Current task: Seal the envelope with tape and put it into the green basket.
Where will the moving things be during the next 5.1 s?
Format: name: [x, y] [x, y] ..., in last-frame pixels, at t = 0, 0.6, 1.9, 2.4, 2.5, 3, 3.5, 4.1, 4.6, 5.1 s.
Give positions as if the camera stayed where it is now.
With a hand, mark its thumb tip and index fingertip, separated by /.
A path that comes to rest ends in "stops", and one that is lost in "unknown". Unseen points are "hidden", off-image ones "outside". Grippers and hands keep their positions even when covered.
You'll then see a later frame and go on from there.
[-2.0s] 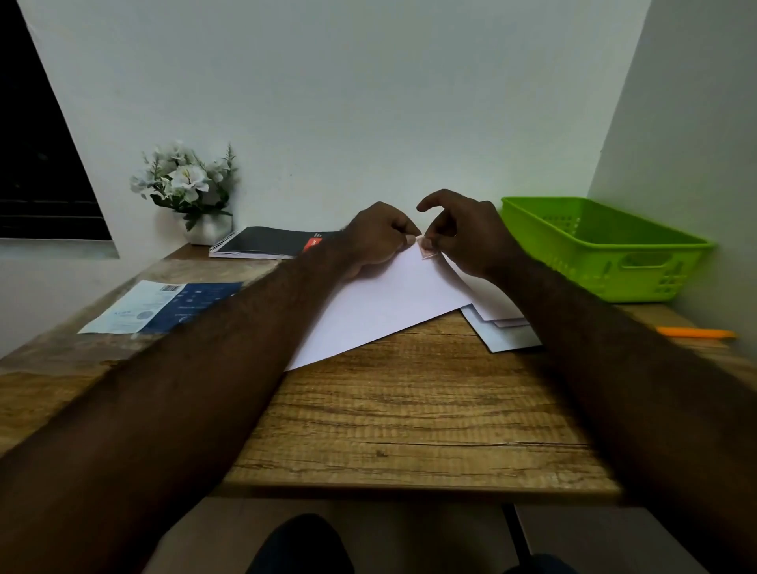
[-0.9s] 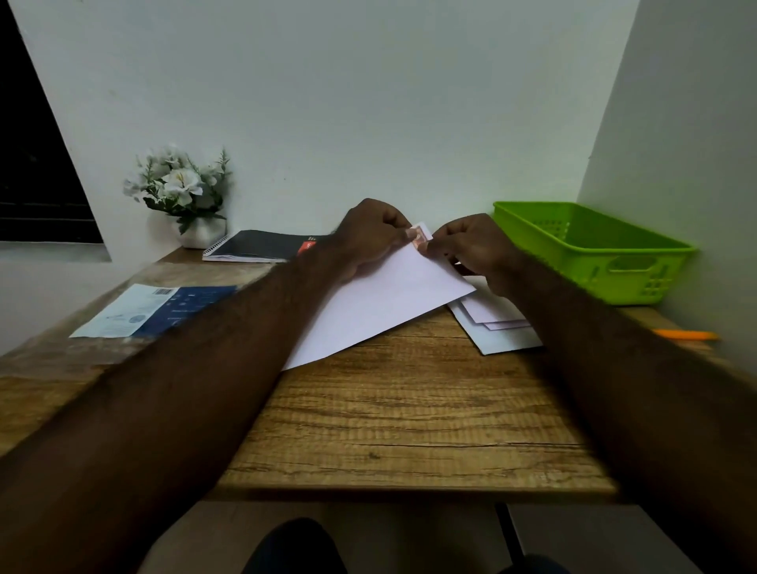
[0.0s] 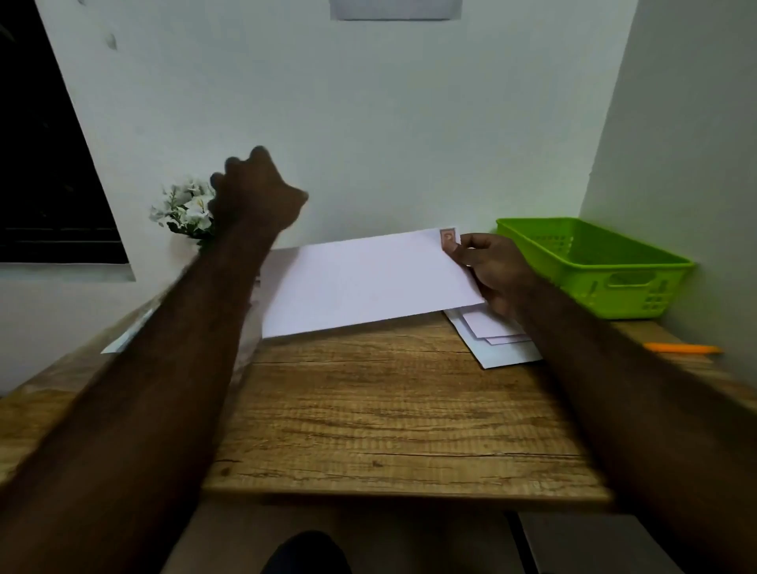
white envelope: [364, 281] [364, 250] [404, 253] [511, 200] [544, 200] [609, 222] [598, 243] [591, 253] [608, 258] [608, 258]
left hand: [307, 194]/[268, 174] [279, 216]/[274, 221] [352, 226]/[348, 232] [459, 202]/[454, 197] [485, 204]/[479, 199] [542, 227]/[531, 226] [554, 225]/[537, 220] [559, 245]/[542, 238] [550, 238]/[539, 238] [451, 249]/[444, 240]
right hand: [442, 245]/[444, 252] [448, 245]/[439, 246] [431, 253]/[426, 254] [539, 200]/[540, 192] [570, 199]/[573, 201] [628, 229]/[651, 224] [614, 255]/[630, 254] [604, 260]/[625, 264] [594, 231]/[601, 237] [494, 217]/[495, 224]

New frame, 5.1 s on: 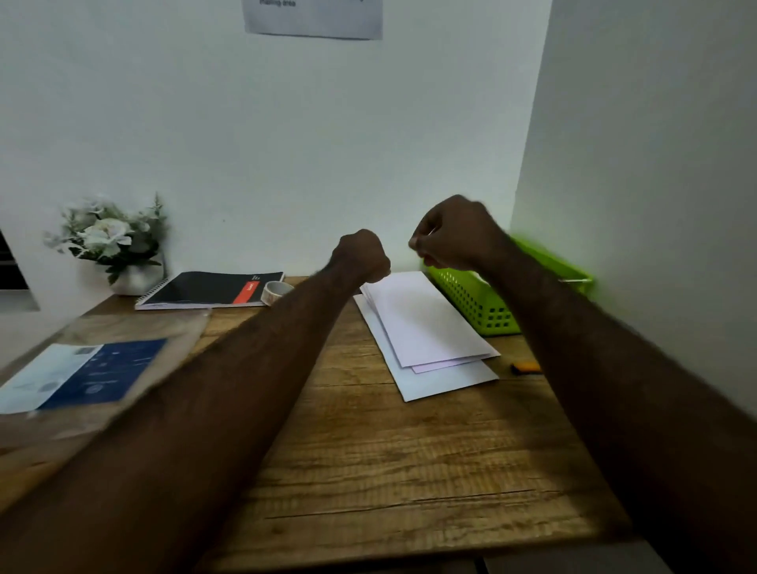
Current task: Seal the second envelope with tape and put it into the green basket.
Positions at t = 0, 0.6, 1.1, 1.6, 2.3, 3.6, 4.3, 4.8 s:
white envelope: [422, 316] [422, 316] [404, 324] [403, 321] [368, 328] [267, 382] [283, 377] [283, 377]
small roll of patterned tape: [276, 292] [276, 292] [276, 292] [276, 292] [276, 292] [276, 292] [288, 294] [308, 291]
left hand: [383, 271]/[376, 260] [297, 301]/[291, 290] [289, 281]/[297, 277] [291, 290]/[296, 283] [308, 252]/[314, 264] [209, 335]/[201, 332] [290, 293]/[283, 291] [309, 280]/[307, 290]
right hand: [417, 243]/[418, 250] [396, 287]/[396, 294] [376, 325]/[411, 308] [403, 316]/[416, 277] [386, 303]/[374, 282] [352, 330]/[368, 325] [343, 322]/[348, 299] [314, 292]/[305, 267]

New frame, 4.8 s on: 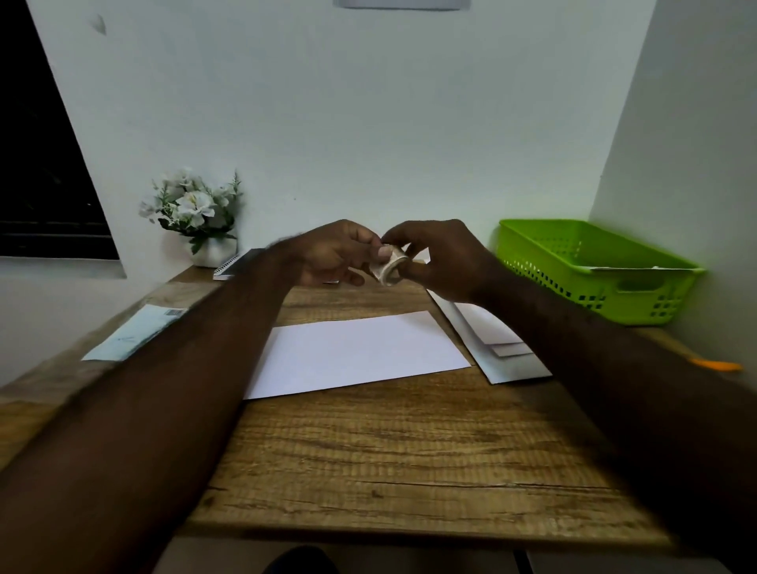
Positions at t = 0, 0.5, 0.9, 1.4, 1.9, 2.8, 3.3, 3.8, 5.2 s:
small roll of patterned tape: [389, 265] [398, 262] [394, 265] [401, 274] [406, 272] [374, 292] stops
stamp-patterned piece of tape: hidden hidden hidden hidden [419, 255] [426, 267] [427, 267] [417, 267] [412, 316]
left hand: [392, 254]/[389, 264] [390, 269]/[397, 259] [391, 257]/[389, 263] [406, 264]/[394, 270] [400, 266]/[396, 270] [379, 299]/[379, 285] [416, 280]/[407, 253] [407, 278]/[410, 257] [399, 307]/[398, 304]
right hand: [394, 267]/[385, 241] [401, 280]/[404, 234] [398, 271]/[408, 253] [407, 261]/[416, 266] [432, 250]/[428, 256] [437, 265]/[433, 269] [430, 260]/[438, 270] [412, 259]/[426, 269] [414, 313]/[427, 309]

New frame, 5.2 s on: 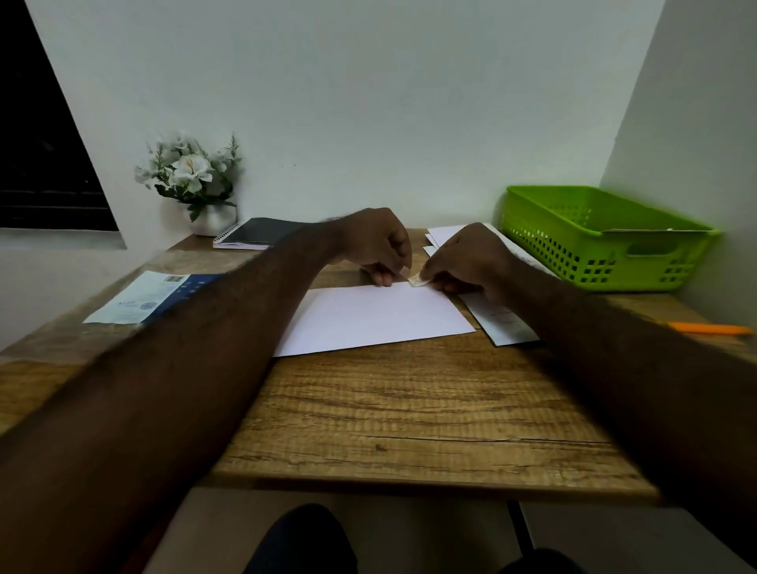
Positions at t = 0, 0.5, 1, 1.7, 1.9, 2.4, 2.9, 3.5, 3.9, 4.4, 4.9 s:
white envelope: [367, 316] [367, 316] [367, 316] [367, 316] [367, 316] [367, 316] [367, 316] [367, 316] [362, 318] [354, 333] [361, 315]
left hand: [402, 273]/[401, 270] [400, 281]/[408, 277] [406, 281]/[404, 284] [405, 280]/[406, 283] [405, 282]/[403, 285] [399, 252]/[402, 262] [399, 276]/[413, 273] [405, 278]/[414, 278] [391, 303]/[377, 283] [378, 324]/[373, 298] [377, 296]/[384, 265]
right hand: [418, 279]/[431, 275] [417, 282]/[428, 277] [423, 278]/[431, 274] [428, 280]/[438, 272] [425, 280]/[439, 270] [415, 292]/[416, 269] [428, 279]/[424, 271] [431, 270]/[427, 260] [421, 303]/[412, 265] [419, 305]/[403, 266] [418, 269]/[404, 257]

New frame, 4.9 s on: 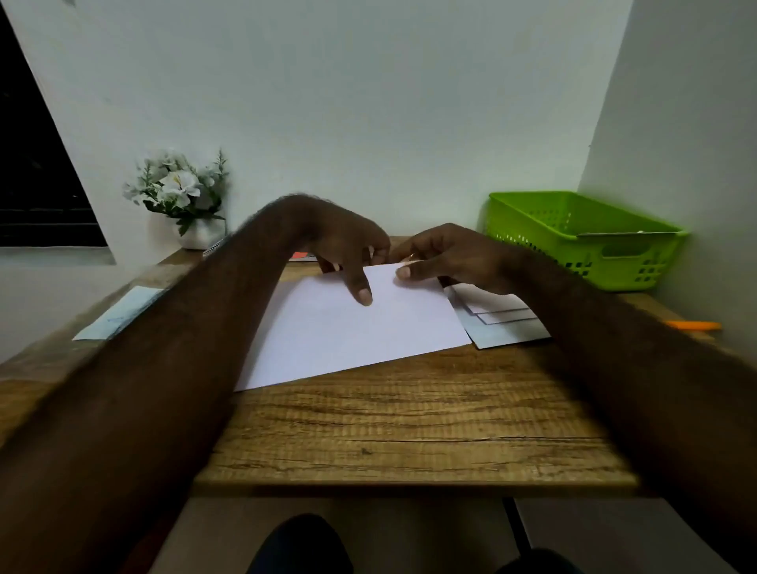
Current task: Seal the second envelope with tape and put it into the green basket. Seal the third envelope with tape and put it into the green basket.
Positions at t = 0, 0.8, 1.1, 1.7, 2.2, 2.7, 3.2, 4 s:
white envelope: [348, 323] [396, 182] [503, 147] [634, 175] [616, 213] [626, 227] [612, 233] [612, 233]
left hand: [363, 304]/[370, 274] [302, 135]/[300, 124] [374, 124]/[376, 118] [566, 185]/[567, 182] [565, 212]/[565, 212] [618, 224]/[592, 217] [617, 215]/[588, 221] [341, 247]/[361, 240]
right hand: [402, 277]/[389, 265] [496, 186]/[489, 176] [585, 174]/[581, 169] [689, 174]/[703, 170] [670, 206]/[686, 197] [652, 219]/[661, 218] [633, 181]/[671, 207] [396, 238]/[403, 245]

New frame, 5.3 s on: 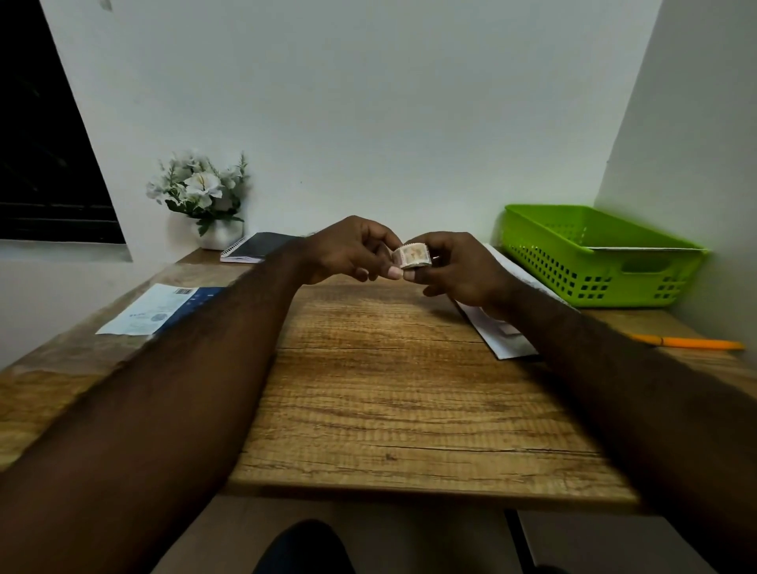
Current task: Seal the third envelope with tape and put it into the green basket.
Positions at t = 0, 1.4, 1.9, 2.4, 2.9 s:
small roll of patterned tape: [412, 256] [401, 272] [404, 269] [399, 273] [398, 275]
left hand: [393, 277]/[402, 263] [392, 292]/[393, 278] [397, 293]/[400, 282] [393, 294]/[395, 283] [394, 296]/[394, 284]
right hand: [405, 278]/[400, 253] [415, 257]/[414, 258] [423, 247]/[422, 256] [417, 265]/[416, 261] [413, 264]/[409, 250]

